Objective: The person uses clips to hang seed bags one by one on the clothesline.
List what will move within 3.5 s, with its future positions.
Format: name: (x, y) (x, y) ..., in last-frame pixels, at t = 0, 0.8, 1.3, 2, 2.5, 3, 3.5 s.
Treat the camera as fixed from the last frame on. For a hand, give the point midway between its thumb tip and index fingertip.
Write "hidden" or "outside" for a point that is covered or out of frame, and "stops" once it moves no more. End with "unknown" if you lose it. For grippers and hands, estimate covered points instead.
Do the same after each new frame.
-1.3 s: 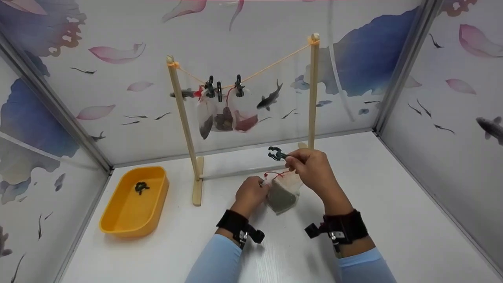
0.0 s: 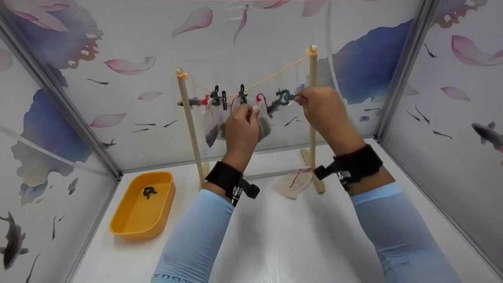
dark green clip: (285, 97) (263, 87) (263, 88) (265, 94) stops
left hand: (261, 113) (257, 102) (260, 105) (265, 114) (264, 128) (247, 157) (224, 174)
right hand: (300, 101) (275, 79) (274, 87) (273, 94) (272, 95) (274, 99) (296, 133)

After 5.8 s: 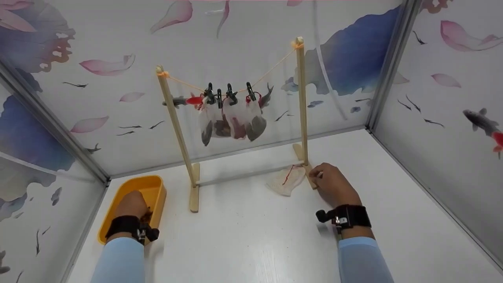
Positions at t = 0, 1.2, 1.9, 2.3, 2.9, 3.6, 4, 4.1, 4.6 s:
dark green clip: hidden (218, 170) (261, 166) (284, 152) (286, 153) (277, 157) (244, 127) (228, 112) hidden
mesh bag of pale seeds: (286, 180) (286, 180) (286, 180) (286, 180) (277, 195) (246, 186) (193, 156) (183, 143) hidden
left hand: (151, 208) (222, 164) (259, 167) (280, 172) (279, 186) (250, 168) (198, 132) (189, 120) unknown
right hand: (314, 178) (274, 162) (266, 167) (290, 149) (292, 148) (284, 151) (256, 119) (243, 103) unknown

